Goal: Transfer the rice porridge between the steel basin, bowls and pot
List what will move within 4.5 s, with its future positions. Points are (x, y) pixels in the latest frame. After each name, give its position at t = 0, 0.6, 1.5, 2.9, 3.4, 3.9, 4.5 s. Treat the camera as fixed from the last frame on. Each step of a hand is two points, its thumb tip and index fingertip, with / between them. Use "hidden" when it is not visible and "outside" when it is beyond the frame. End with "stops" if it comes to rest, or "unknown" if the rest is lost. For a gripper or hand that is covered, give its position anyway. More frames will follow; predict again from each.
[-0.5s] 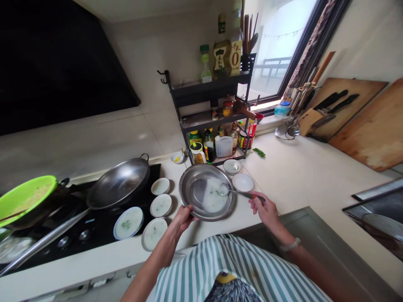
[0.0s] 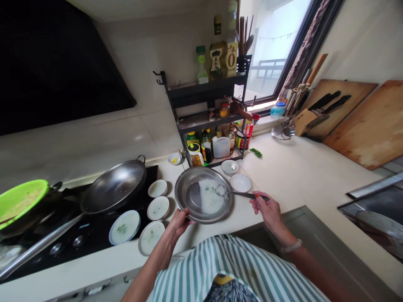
small steel ladle: (240, 194) (249, 189) (260, 188) (240, 197) (245, 192) (261, 188) (258, 188)
right hand: (256, 194)/(253, 193) (268, 190)/(265, 188) (277, 200)/(271, 195) (255, 197)/(253, 196) (264, 193)/(261, 191) (277, 192)/(273, 190) (275, 197)/(271, 192)

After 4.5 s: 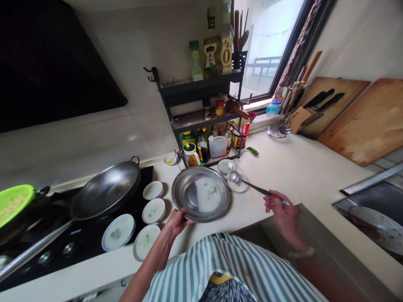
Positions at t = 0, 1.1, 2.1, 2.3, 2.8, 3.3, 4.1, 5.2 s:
small steel ladle: (255, 188) (236, 195) (242, 194) (253, 189) (256, 190) (260, 188) (234, 197) (238, 197)
right hand: (272, 196)/(267, 192) (252, 195)/(249, 194) (260, 195)/(258, 193) (273, 190)/(270, 189) (268, 201)/(260, 195) (277, 192)/(272, 188) (246, 203)/(242, 199) (253, 197)/(250, 195)

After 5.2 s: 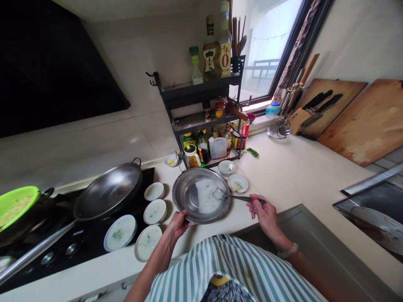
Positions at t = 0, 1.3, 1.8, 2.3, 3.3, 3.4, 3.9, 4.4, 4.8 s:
small steel ladle: (238, 197) (260, 193) (258, 193) (257, 193) (237, 200) (236, 199) (237, 199) (241, 197) (243, 196)
right hand: (253, 197)/(250, 196) (281, 190)/(279, 195) (282, 192)/(283, 199) (277, 195)/(278, 198) (251, 200)/(247, 199) (252, 200)/(248, 199) (254, 199)/(251, 199) (260, 197)/(257, 196) (262, 197)/(258, 196)

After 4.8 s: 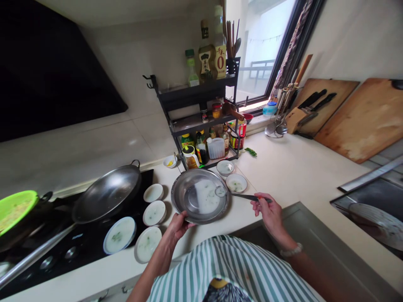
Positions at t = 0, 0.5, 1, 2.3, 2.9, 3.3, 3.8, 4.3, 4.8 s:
small steel ladle: (241, 195) (253, 188) (251, 187) (227, 194) (233, 194) (234, 194) (235, 194) (236, 193) (254, 184)
right hand: (259, 195)/(256, 195) (271, 190)/(268, 188) (262, 202)/(254, 194) (241, 196)/(237, 194) (248, 192)/(245, 191) (250, 191)/(247, 191) (251, 191)/(249, 191) (253, 192)/(251, 192) (274, 187)/(273, 185)

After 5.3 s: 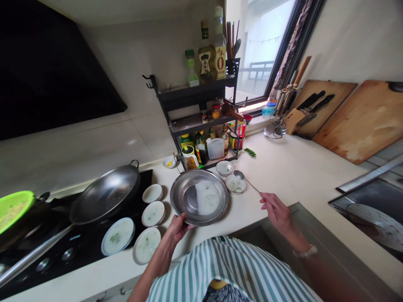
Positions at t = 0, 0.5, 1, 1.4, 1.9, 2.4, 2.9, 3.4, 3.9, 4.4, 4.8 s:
small steel ladle: (253, 187) (254, 188) (227, 196) (233, 194) (233, 196) (234, 197) (249, 188) (250, 186) (237, 191) (226, 191) (232, 194)
right hand: (266, 202)/(258, 195) (273, 194)/(269, 191) (241, 199)/(238, 197) (249, 194)/(246, 194) (249, 193)/(247, 193) (249, 194)/(247, 194) (267, 189)/(266, 188) (261, 202)/(255, 197) (255, 194)/(251, 191) (239, 193)/(236, 191) (247, 192)/(245, 192)

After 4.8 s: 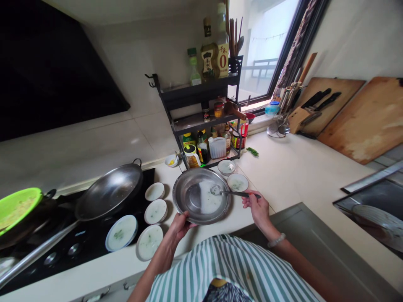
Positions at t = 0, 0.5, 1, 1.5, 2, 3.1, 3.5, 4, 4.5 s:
small steel ladle: (234, 193) (238, 194) (255, 187) (257, 185) (243, 192) (241, 197) (241, 197) (258, 188) (257, 185)
right hand: (250, 192)/(247, 192) (254, 193)/(253, 193) (274, 189)/(271, 188) (270, 205)/(261, 197) (264, 198)/(259, 194) (258, 196)/(255, 196) (259, 196)/(256, 196) (277, 190)/(275, 189) (271, 203)/(264, 196)

